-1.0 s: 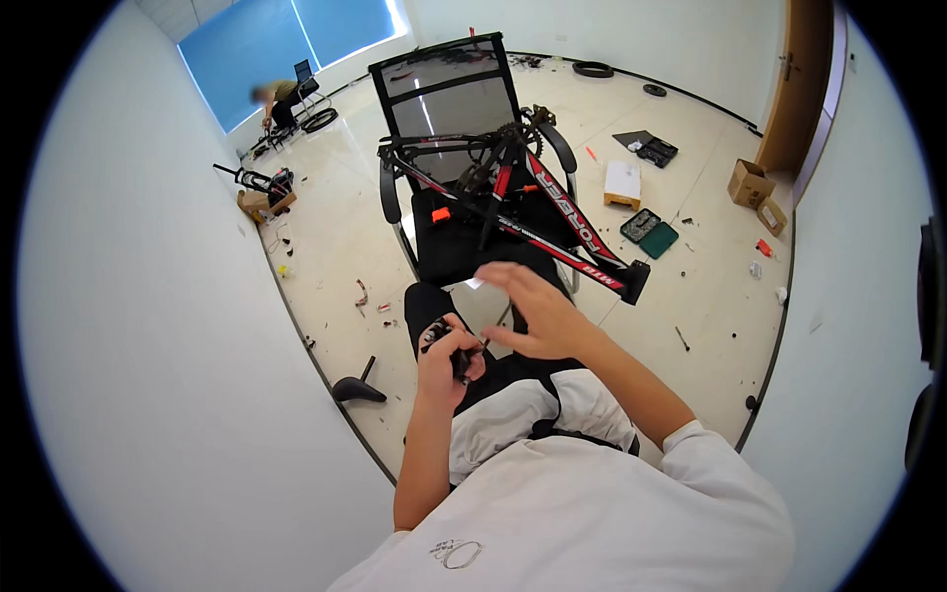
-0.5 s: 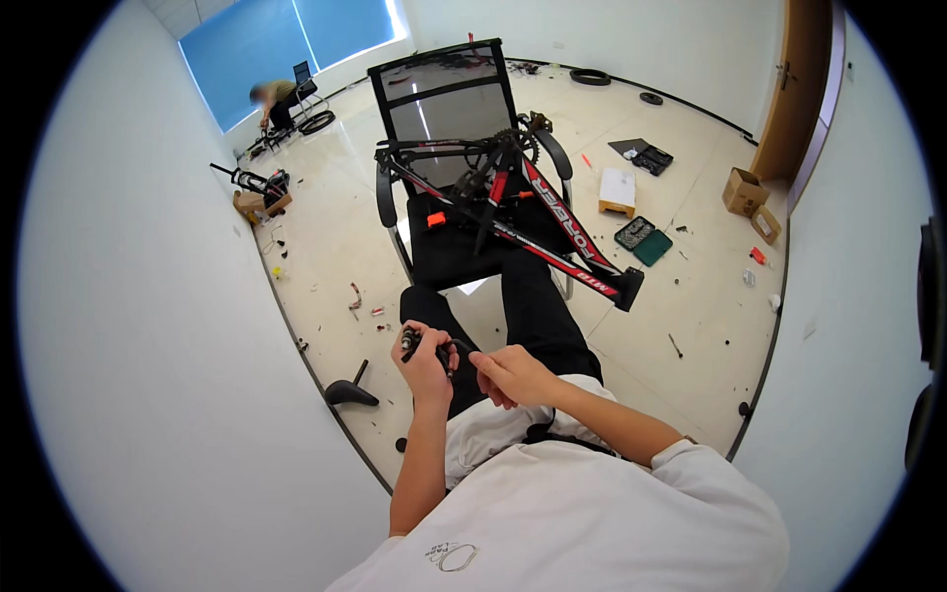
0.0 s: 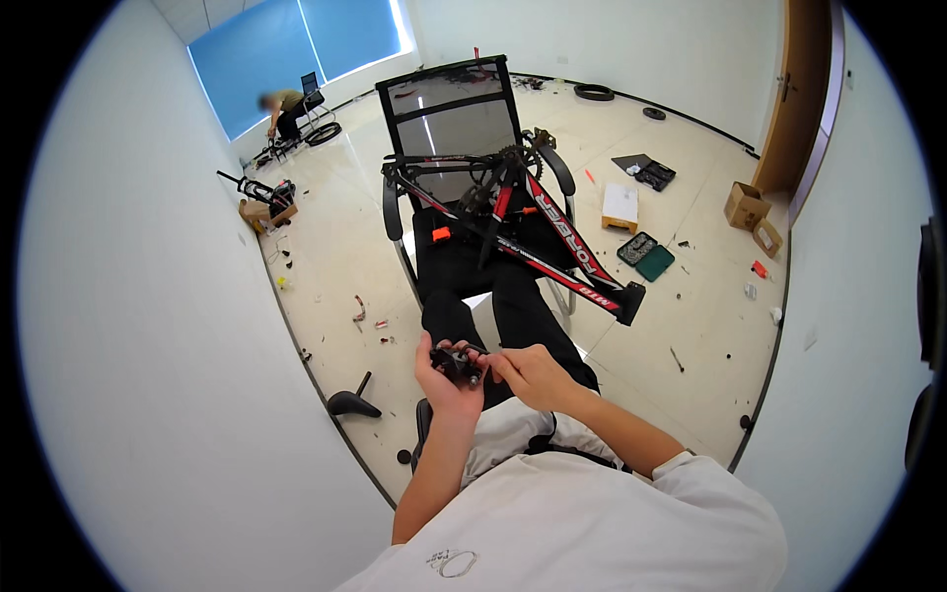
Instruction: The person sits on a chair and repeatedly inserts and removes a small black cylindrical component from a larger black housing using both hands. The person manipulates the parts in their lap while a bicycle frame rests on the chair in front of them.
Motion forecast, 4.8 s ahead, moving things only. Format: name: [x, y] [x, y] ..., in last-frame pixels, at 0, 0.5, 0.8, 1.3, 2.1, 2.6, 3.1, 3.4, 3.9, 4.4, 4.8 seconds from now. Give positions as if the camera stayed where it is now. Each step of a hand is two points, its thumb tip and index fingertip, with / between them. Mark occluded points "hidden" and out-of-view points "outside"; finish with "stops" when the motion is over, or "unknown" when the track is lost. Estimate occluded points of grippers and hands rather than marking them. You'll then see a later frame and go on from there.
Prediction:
small black bicycle component: [456, 366] [457, 365] [509, 380] [448, 356] [511, 385] [507, 383] [463, 354] [528, 385] [467, 357] [513, 364] [460, 349]
black L-shaped hex key: [484, 355] [484, 358] [529, 344] [500, 365] [520, 357] [533, 351] [512, 357] [558, 354] [504, 336] [501, 348] [499, 358]
left hand: [428, 333]/[445, 341] [453, 327]/[463, 351] [531, 368]/[526, 370] [468, 344]/[460, 343] [530, 377]/[528, 371] [532, 377]/[526, 372] [485, 340]/[474, 343] [553, 378]/[542, 381] [470, 333]/[473, 341] [540, 362]/[526, 360] [483, 339]/[471, 344]
right hand: [493, 358]/[493, 370] [491, 372]/[507, 365] [486, 324]/[492, 288] [492, 370]/[489, 309] [473, 351]/[462, 284] [489, 327]/[486, 263] [508, 374]/[501, 302] [524, 341]/[524, 297] [505, 359]/[514, 350] [514, 323]/[502, 317] [516, 364]/[481, 358]

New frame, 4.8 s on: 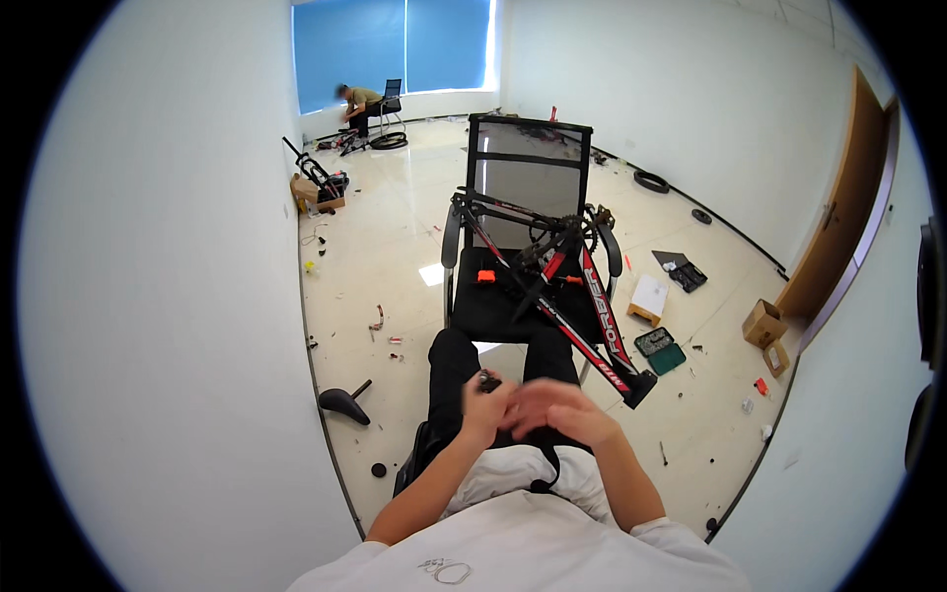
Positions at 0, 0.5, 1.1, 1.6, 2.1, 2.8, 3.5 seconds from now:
black L-shaped hex key: [525, 402] [521, 414] [517, 419] [525, 417] [532, 415] [529, 404] [543, 393]
left hand: [511, 382]/[500, 384] [502, 381]/[491, 382] [497, 376]/[485, 378] [514, 391]/[506, 389] [505, 379]/[493, 382] [527, 386]/[522, 394] [521, 389]/[516, 398]
right hand: [550, 409]/[517, 397] [537, 419]/[509, 438] [544, 412]/[495, 460] [531, 398]/[503, 438] [535, 406]/[533, 440] [533, 407]/[530, 417] [562, 398]/[569, 393]

